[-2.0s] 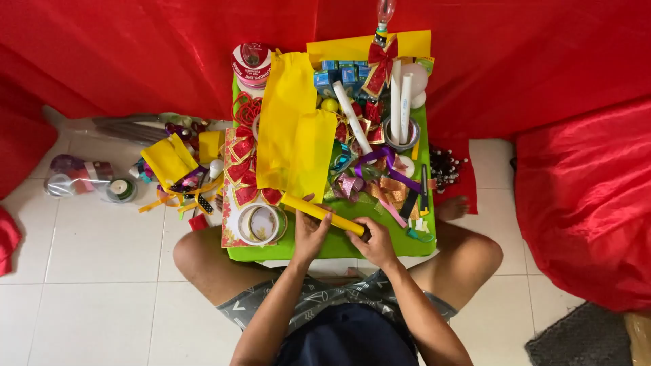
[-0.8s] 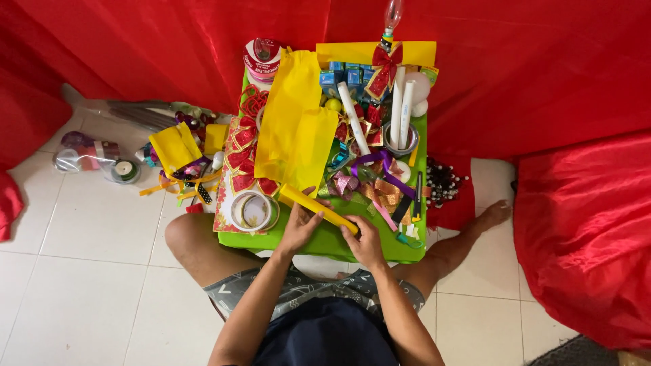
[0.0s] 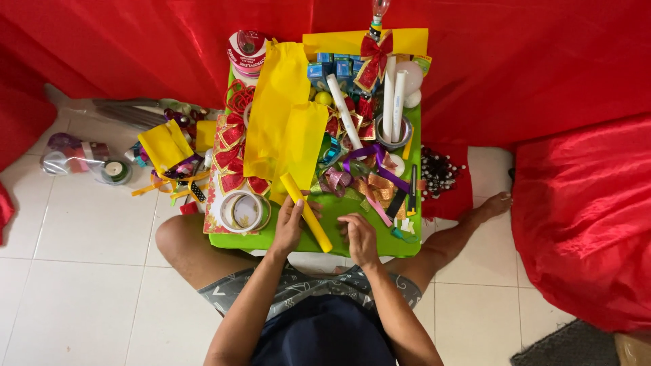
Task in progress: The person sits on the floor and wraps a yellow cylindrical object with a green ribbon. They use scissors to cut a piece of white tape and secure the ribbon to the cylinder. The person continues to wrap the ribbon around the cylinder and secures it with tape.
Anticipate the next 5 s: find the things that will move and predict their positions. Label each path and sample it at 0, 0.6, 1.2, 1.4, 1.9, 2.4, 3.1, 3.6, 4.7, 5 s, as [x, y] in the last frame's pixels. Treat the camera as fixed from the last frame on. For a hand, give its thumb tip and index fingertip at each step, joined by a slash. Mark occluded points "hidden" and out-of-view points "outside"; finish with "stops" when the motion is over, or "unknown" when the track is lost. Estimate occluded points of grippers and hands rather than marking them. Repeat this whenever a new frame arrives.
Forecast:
short copper glitter ribbon: [367, 189] [366, 190] [367, 173] [366, 166] [390, 184] [361, 217] [320, 217] stops
right hand: [353, 222]/[339, 218] [368, 210]/[373, 203] [372, 197]/[376, 177] [394, 191]/[389, 171] [413, 204]/[424, 181] [378, 227]/[374, 206] [351, 238]/[350, 228] [331, 232]/[334, 218] [388, 198]/[382, 189] [390, 196]/[388, 194]

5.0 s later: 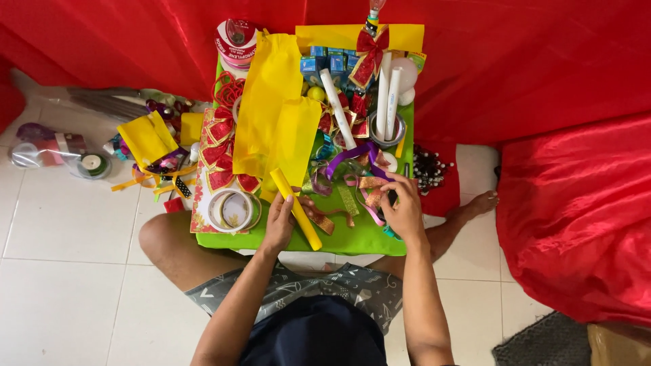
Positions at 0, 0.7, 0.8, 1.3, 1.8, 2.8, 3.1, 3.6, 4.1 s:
green glitter ribbon: [347, 199] [347, 199] [347, 199] [347, 199] [347, 199] [294, 193] [312, 193] [315, 206] [338, 211]
long copper glitter ribbon: [372, 186] [355, 195] [353, 195] [355, 191] [389, 190] stops
pink glitter ribbon: [321, 182] [321, 182] [321, 182] [321, 182] [321, 182] [321, 182] [308, 188] [311, 190] [315, 200]
left hand: [289, 196]/[298, 188] [287, 196]/[297, 188] [287, 196]/[296, 188] [289, 195]/[298, 188] [275, 198]/[288, 189] [277, 195]/[289, 187] [278, 197]/[289, 189] [278, 196]/[288, 187] [296, 202]/[291, 189]
right hand: [385, 195]/[382, 193] [324, 211]/[323, 210] [316, 212]/[314, 212] [336, 200]/[331, 199] [336, 204]/[334, 194] [322, 198]/[318, 189] [338, 203]/[342, 195] [363, 215]/[370, 210] [377, 224]/[383, 215]

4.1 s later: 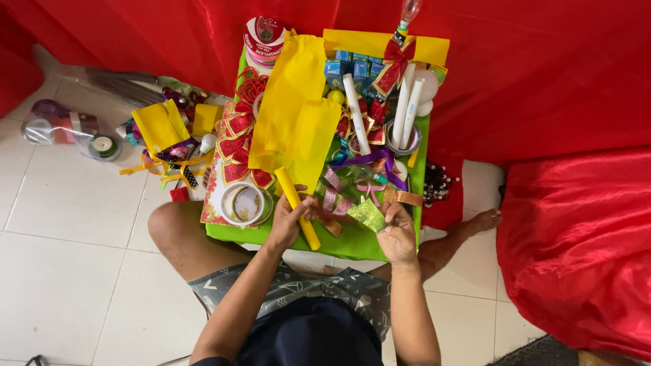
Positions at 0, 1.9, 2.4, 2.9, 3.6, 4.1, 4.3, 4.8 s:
yellow paper-wrapped tube: [298, 208] [348, 226] [356, 234] [308, 221] [274, 220] [315, 251] stops
green glitter ribbon: [364, 211] [442, 308] [458, 308] [476, 288] [367, 200] [354, 196] stops
left hand: [309, 202]/[304, 188] [368, 238]/[361, 218] [364, 246]/[368, 231] [330, 232]/[331, 216] [294, 207]/[290, 205] [337, 243]/[333, 240] [340, 245]/[331, 239] [344, 248]/[332, 243]

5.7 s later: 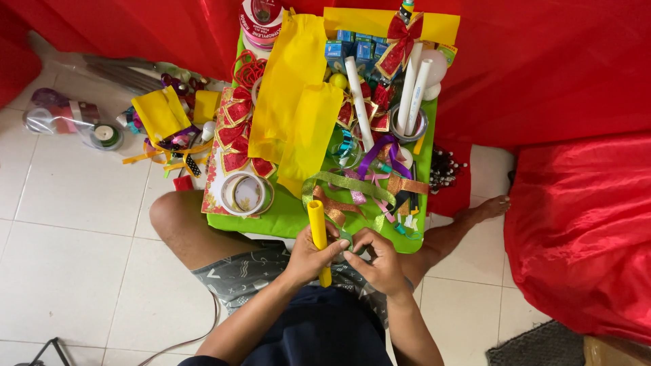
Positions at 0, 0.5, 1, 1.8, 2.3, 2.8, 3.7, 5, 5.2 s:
yellow paper-wrapped tube: [320, 242] [319, 240] [319, 241] [322, 237] [316, 233] [302, 222] [302, 231] [313, 226] [314, 224]
left hand: [347, 242]/[338, 235] [347, 239]/[333, 227] [347, 237]/[333, 230] [347, 235]/[335, 226] [342, 231]/[329, 225] [324, 217]/[311, 213] [326, 226]/[313, 219] [338, 235]/[335, 229] [336, 234]/[332, 227]
right hand: [344, 253]/[353, 250] [345, 233]/[349, 242] [349, 239]/[349, 230] [354, 232]/[354, 229] [356, 232]/[363, 217] [458, 240]/[451, 236] [331, 235]/[330, 235] [346, 225]/[350, 224] [356, 223]/[365, 218]

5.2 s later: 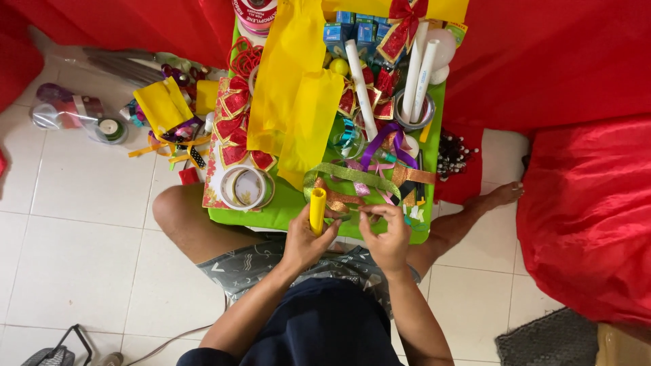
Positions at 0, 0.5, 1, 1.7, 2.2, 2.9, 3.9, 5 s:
yellow paper-wrapped tube: [317, 217] [310, 217] [308, 216] [301, 218] [293, 212] [306, 184] [300, 183] [300, 183]
white tape roll: [243, 187] [243, 187] [243, 187] [243, 187] [243, 187] [243, 187] [250, 187] [312, 199]
black-handled cutting blade: [420, 179] [420, 179] [420, 179] [420, 179] [420, 179] [420, 179] [420, 179] [455, 224]
left hand: [340, 226]/[336, 219] [331, 218]/[324, 212] [329, 214]/[321, 209] [324, 210]/[313, 207] [307, 206]/[302, 197] [313, 202]/[300, 178] [264, 216]/[258, 206] [306, 210]/[312, 223]
right hand: [361, 214]/[370, 209] [435, 211]/[443, 208] [420, 220]/[421, 212] [368, 220]/[367, 210] [339, 200]/[340, 190] [382, 228]/[382, 219] [424, 209]/[429, 204] [468, 236]/[465, 220]

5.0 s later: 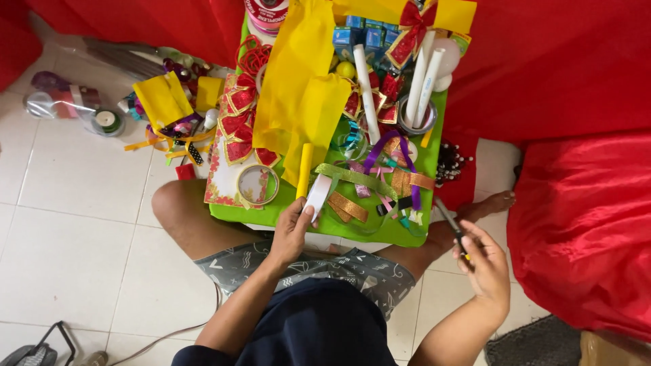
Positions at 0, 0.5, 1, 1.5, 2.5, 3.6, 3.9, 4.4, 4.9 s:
white tape roll: [317, 197] [324, 201] [320, 202] [313, 195] [321, 197] [325, 200] [327, 203] [323, 202] [331, 216]
black-handled cutting blade: [454, 228] [369, 218] [427, 181] [372, 171] [385, 200] [375, 244] [388, 237] [375, 240] [370, 258]
long copper glitter ribbon: [413, 180] [413, 180] [413, 180] [422, 146] [394, 147] stops
purple satin ribbon: [392, 140] [392, 140] [392, 140] [383, 144] [384, 155] stops
left hand: [311, 208]/[316, 222] [312, 212]/[324, 222] [311, 214]/[322, 224] [305, 206]/[318, 213] [313, 209]/[332, 216] [327, 226]/[337, 220] [322, 228]/[338, 225] [317, 222]/[333, 222] [329, 249]/[343, 237]
right hand: [465, 239]/[463, 224] [376, 225]/[372, 223] [423, 196]/[430, 191] [385, 172]/[386, 174] [390, 225]/[375, 221] [385, 253]/[390, 244] [390, 251]/[394, 241] [383, 253]/[385, 244] [380, 266]/[384, 255]

